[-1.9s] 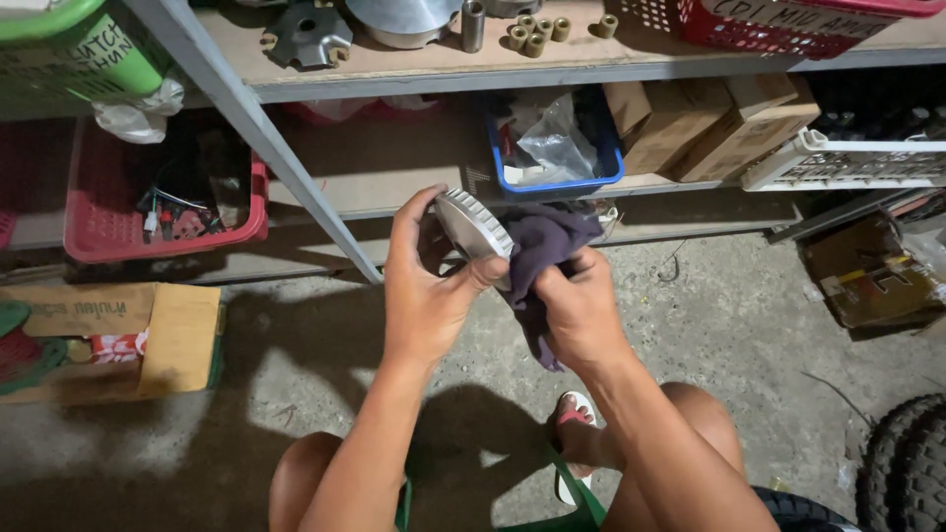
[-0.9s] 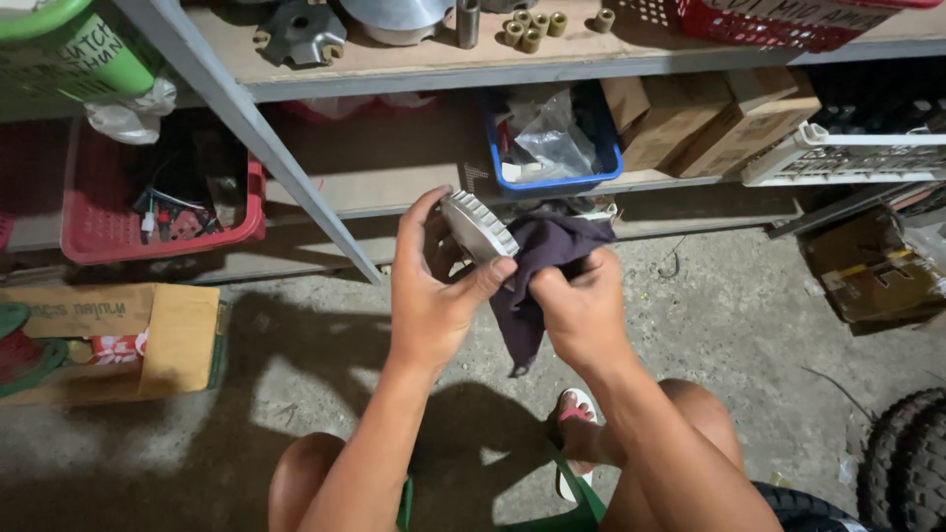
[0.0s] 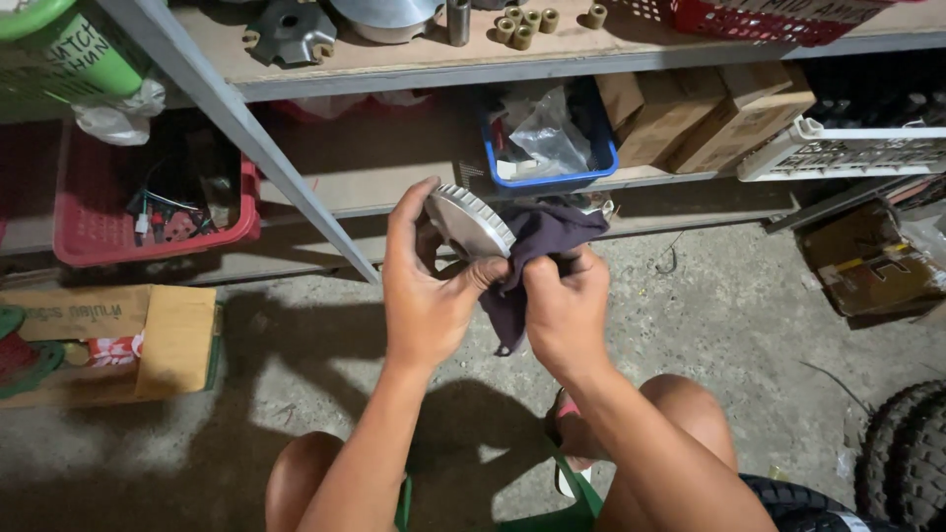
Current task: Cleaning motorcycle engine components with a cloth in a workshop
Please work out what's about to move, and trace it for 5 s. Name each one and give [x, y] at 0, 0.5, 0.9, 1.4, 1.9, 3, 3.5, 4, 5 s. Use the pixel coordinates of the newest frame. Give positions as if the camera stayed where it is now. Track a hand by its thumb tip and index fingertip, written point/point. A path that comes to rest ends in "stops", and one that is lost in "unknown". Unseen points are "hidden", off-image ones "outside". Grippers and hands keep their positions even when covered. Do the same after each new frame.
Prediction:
finned silver pulley disc: [469, 225] [476, 239] [472, 236] [469, 235] [466, 236] [454, 233] [448, 233] [455, 239] [455, 237]
dark purple cloth: [532, 248] [533, 265] [524, 268] [521, 275] [524, 268] [514, 278] [510, 280] [520, 268] [515, 282]
left hand: [518, 267]/[433, 180] [492, 265]/[451, 182] [495, 269]/[448, 182] [499, 277]/[440, 179] [520, 278]/[437, 186] [493, 269]/[427, 175] [488, 271]/[416, 177] [509, 272]/[423, 189] [510, 284]/[435, 190]
right hand: [532, 256]/[525, 267] [550, 248]/[550, 258] [507, 274]/[511, 283] [510, 276]/[512, 267] [527, 272]/[522, 278] [507, 277]/[510, 278] [518, 260]/[516, 269] [528, 257]/[525, 269] [517, 263]/[513, 269]

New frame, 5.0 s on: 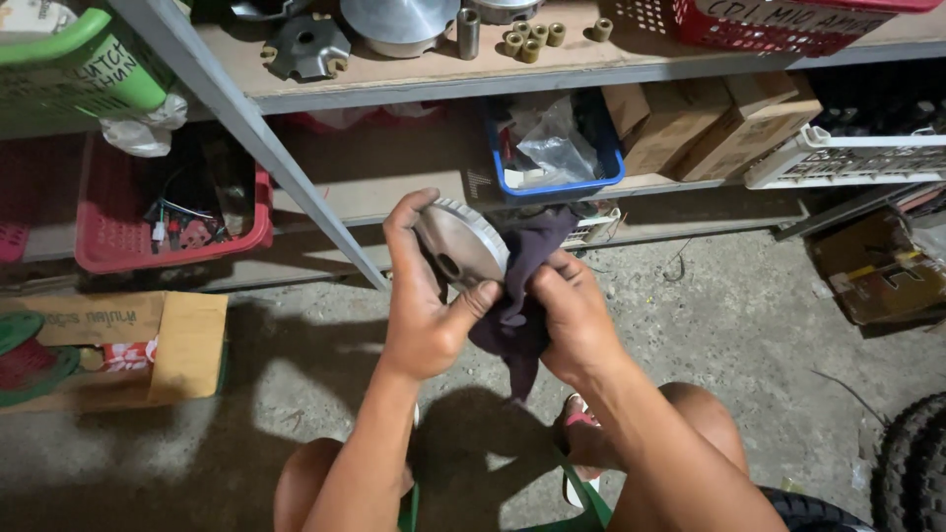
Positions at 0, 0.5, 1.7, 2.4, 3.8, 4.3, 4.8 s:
finned silver pulley disc: [461, 244] [465, 248] [466, 221] [458, 175] [442, 184] [433, 190] [432, 198]
dark purple cloth: [520, 288] [526, 282] [517, 291] [527, 218] [490, 238] [488, 222] [481, 232]
left hand: [514, 289]/[442, 199] [511, 293]/[443, 197] [509, 269]/[442, 162] [502, 222]/[421, 113] [447, 210]/[423, 142] [451, 196]/[422, 158] [455, 203]/[423, 167]
right hand: [522, 269]/[518, 275] [531, 261]/[531, 284] [523, 248]/[534, 256] [538, 209]/[536, 215] [495, 235]/[481, 221] [483, 238]/[481, 235] [489, 234]/[486, 239]

